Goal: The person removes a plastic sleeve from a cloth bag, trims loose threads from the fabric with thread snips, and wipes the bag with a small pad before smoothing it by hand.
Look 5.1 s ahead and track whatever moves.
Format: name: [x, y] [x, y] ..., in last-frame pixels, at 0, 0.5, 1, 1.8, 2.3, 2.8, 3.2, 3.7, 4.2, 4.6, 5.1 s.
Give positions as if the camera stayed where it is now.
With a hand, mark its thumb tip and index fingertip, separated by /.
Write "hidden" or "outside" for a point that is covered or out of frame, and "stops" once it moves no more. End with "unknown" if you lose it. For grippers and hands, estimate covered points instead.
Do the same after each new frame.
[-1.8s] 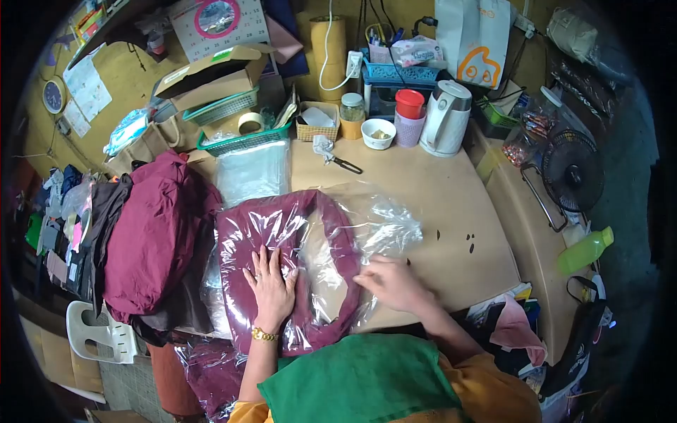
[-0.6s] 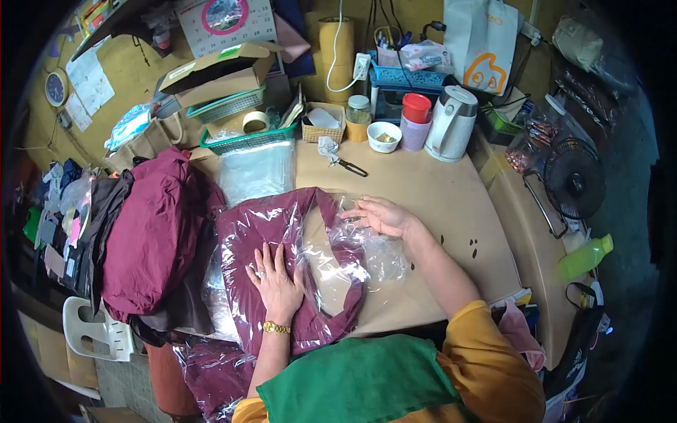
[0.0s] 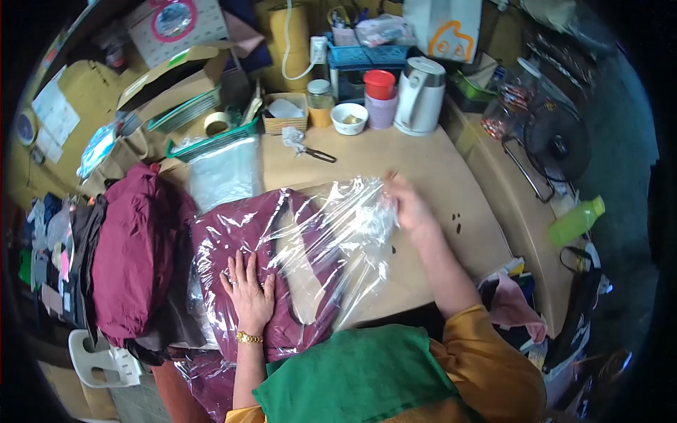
maroon cloth bag in clear plastic sleeve: [271, 264] [271, 265] [270, 270] [274, 273] [311, 213] [357, 241] [349, 241] [347, 239] [344, 242] [346, 240] [340, 233]
left hand: [272, 276]/[252, 254] [270, 274]/[251, 253] [271, 274]/[250, 254] [353, 283]/[356, 258] [168, 285]/[171, 250] [235, 291]/[219, 277] [218, 268]/[219, 278] [241, 266]/[232, 275] [244, 267]/[235, 254] [148, 278]/[149, 266] [186, 303]/[161, 285]
right hand: [389, 182]/[385, 182] [357, 261]/[364, 234] [396, 263]/[387, 244] [436, 159]/[437, 159] [397, 229]/[392, 196] [323, 216]/[320, 186] stops

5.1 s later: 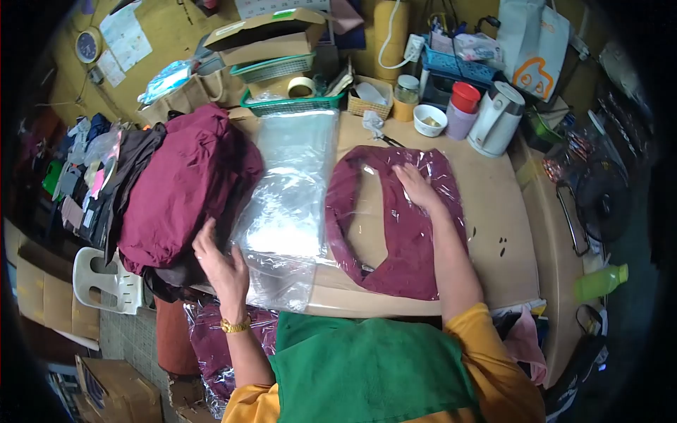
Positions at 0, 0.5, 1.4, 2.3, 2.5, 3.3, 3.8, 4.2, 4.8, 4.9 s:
maroon cloth bag in clear plastic sleeve: [396, 224] [400, 218] [392, 227] [193, 358] [215, 365] [212, 344] stops
maroon cloth bag with dark lining: [178, 188] [178, 188] [178, 188] [178, 188] [178, 188] [178, 188] [183, 182] [326, 226] [346, 245] [348, 246]
black thread snips: [392, 142] [392, 142] [392, 142] [392, 142] [392, 142] [392, 142] [391, 147] [439, 185] [427, 244] [428, 237]
left hand: [232, 246]/[213, 220] [304, 209]/[288, 188] [285, 222]/[267, 195] outside [213, 410]/[200, 414] [165, 267]/[129, 243] [193, 205]/[197, 184] [357, 279]/[342, 245] [281, 269]/[275, 270] [253, 236]/[246, 232]
right hand: [392, 176]/[395, 166] [383, 249]/[393, 219] [434, 178]/[442, 160] [205, 346]/[186, 347] [233, 331]/[218, 323] [299, 253]/[295, 244] [392, 160]/[397, 153] [434, 171]/[432, 169] [422, 248]/[416, 237] [429, 242]/[424, 233]

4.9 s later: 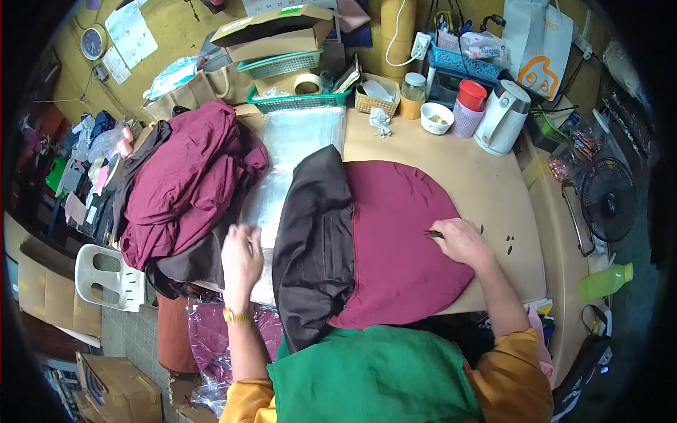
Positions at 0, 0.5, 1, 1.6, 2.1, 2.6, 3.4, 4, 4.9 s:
maroon cloth bag with dark lining: [354, 243] [369, 244] [364, 243] [358, 242] [378, 235] [399, 230] [387, 243] [391, 248] [395, 251]
black thread snips: [436, 234] [434, 251] [366, 222] [364, 228] [380, 238] [324, 148] [322, 227] [318, 237] [352, 210]
left hand: [259, 230]/[252, 226] [271, 203]/[263, 192] [334, 278]/[328, 244] [222, 262]/[228, 257] [282, 278]/[272, 248] [262, 238]/[266, 232] [295, 231]/[296, 222] [279, 229]/[290, 240] [303, 233]/[307, 243]
right hand: [437, 239]/[432, 229] [426, 256]/[419, 242] [353, 220]/[347, 227] [349, 229]/[347, 234] [372, 238]/[371, 232] [320, 151]/[327, 146] [307, 233]/[313, 227] [312, 252]/[305, 223] [322, 219]/[329, 217]

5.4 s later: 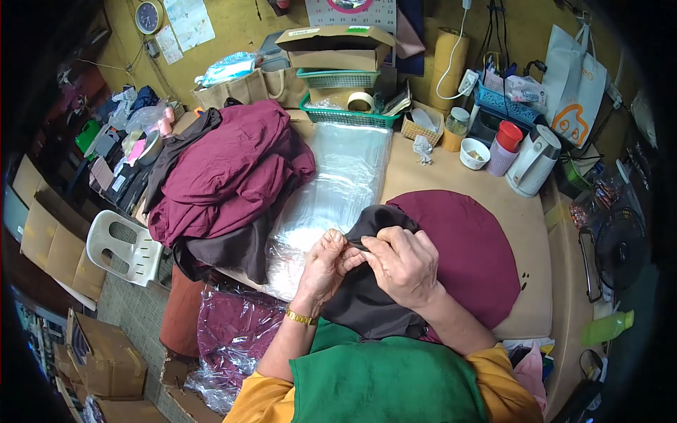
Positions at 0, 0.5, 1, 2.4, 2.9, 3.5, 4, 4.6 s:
black thread snips: [362, 246] [357, 242] [389, 230] [389, 230] [377, 246] [366, 245] [366, 233] [412, 216]
left hand: [334, 233]/[341, 242] [341, 234]/[346, 246] [343, 236]/[349, 243] [333, 233]/[340, 248] [349, 239]/[349, 236] [340, 234]/[344, 241] [348, 239]/[349, 246] [331, 247]/[314, 228]
right hand: [368, 253]/[369, 240] [371, 250]/[368, 236] [365, 235]/[375, 234] [371, 238]/[376, 229] [370, 245]/[374, 238] [370, 255]/[374, 237] [372, 242]/[379, 229] [402, 207]/[395, 217]

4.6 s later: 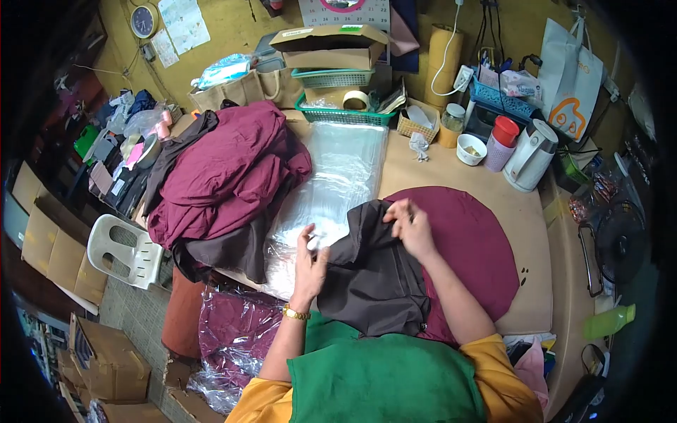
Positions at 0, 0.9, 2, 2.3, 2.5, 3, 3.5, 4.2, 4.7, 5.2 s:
maroon cloth bag with dark lining: [418, 264] [429, 240] [444, 215] [444, 212] [443, 213] [436, 218] [437, 218] [435, 215] [427, 218] [428, 219]
black thread snips: [408, 213] hidden [385, 211] [380, 214] [391, 228] [366, 260] [368, 267] [386, 239] [356, 262] [350, 263]
left hand: [327, 245]/[311, 227] [349, 237]/[315, 216] [395, 303]/[396, 315] [361, 287]/[363, 291] [395, 275]/[389, 274] [362, 279]/[362, 286] [329, 279]/[328, 279] [342, 255]/[348, 255] [333, 262]/[335, 266] [338, 270]/[341, 276]
right hand: [397, 204]/[391, 214] [377, 233]/[370, 218] [381, 207]/[379, 210] [373, 206]/[377, 212] [374, 222]/[380, 227] [355, 274]/[359, 265] [368, 275]/[366, 264] [370, 238]/[377, 238] [363, 267]/[363, 251] [365, 266]/[361, 259]

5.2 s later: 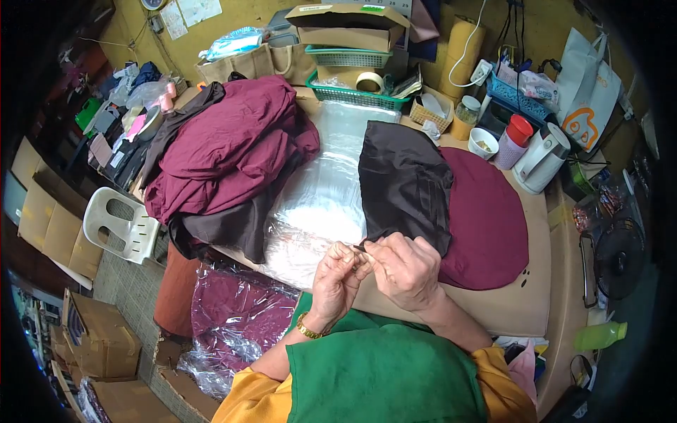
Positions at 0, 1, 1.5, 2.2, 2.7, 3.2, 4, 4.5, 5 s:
maroon cloth bag with dark lining: [444, 209] [416, 248] [413, 248] [363, 233] [357, 237] [361, 246] [379, 248] [377, 235] [383, 232]
black thread snips: [361, 250] [435, 235] [454, 230] [473, 203] stops
left hand: [345, 256]/[348, 262] [336, 271]/[321, 255] [294, 240]/[295, 244] [395, 306]/[403, 280] [350, 277]/[345, 265] [304, 250]/[316, 239] [406, 235]/[405, 227] [375, 203]/[375, 201] [327, 172]/[334, 172]
right hand: [374, 254]/[372, 246] [407, 265]/[401, 256] [450, 229]/[453, 226] [436, 194]/[443, 185] [351, 266]/[349, 248] [367, 244]/[364, 228] [421, 251]/[425, 221] [451, 235]/[458, 223] [423, 265]/[445, 216]

